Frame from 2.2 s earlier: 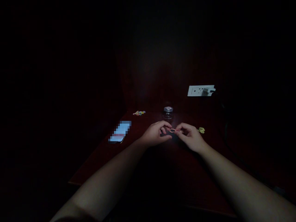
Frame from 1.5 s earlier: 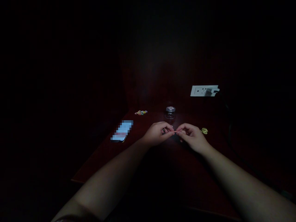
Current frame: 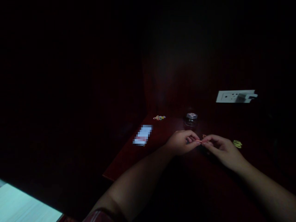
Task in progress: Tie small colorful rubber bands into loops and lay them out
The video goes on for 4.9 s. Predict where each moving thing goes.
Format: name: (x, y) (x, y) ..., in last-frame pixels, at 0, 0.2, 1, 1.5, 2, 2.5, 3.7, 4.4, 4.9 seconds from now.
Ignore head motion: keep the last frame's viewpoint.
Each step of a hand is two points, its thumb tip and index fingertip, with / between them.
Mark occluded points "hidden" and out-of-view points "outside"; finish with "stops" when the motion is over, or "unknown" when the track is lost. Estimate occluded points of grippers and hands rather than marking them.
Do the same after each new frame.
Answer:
left hand: (201, 144)/(199, 141) (203, 144)/(200, 141) (199, 145)/(199, 143) (197, 141)/(197, 141) (198, 143)/(198, 141) (193, 136)/(192, 137) (192, 140)/(192, 137) (200, 142)/(192, 139) (201, 146)/(195, 139)
right hand: (202, 143)/(201, 144) (202, 144)/(201, 144) (199, 146)/(201, 146) (200, 145)/(202, 150) (200, 144)/(199, 148) (199, 144)/(197, 146) (206, 142)/(206, 148) (203, 143)/(204, 145) (200, 141)/(199, 143)

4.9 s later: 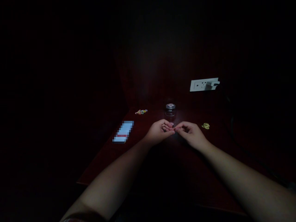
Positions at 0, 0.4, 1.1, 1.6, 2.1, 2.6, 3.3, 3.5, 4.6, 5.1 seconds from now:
right hand: (175, 129)/(175, 131) (174, 130)/(175, 131) (175, 130)/(180, 133) (176, 130)/(177, 131) (176, 129)/(178, 131) (174, 130)/(177, 131) (175, 130)/(175, 131) (175, 129)/(176, 131) (179, 124)/(180, 127) (175, 130)/(177, 131)

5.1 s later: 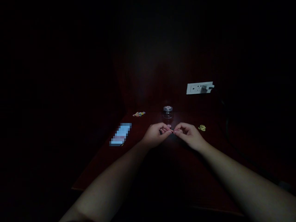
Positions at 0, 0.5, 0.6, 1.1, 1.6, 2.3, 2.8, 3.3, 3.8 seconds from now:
right hand: (173, 132)/(175, 133) (176, 127)/(178, 130) (177, 126)/(179, 128) (174, 130)/(175, 132) (173, 131)/(175, 132) (174, 131)/(173, 132) (178, 127)/(179, 131) (171, 137)/(174, 142) (172, 133)/(172, 138)

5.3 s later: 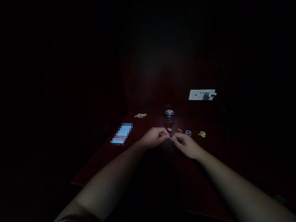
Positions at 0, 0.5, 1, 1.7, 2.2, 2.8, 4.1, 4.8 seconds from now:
left hand: (169, 137)/(169, 137) (168, 135)/(168, 136) (166, 130)/(168, 132) (171, 139)/(170, 137) stops

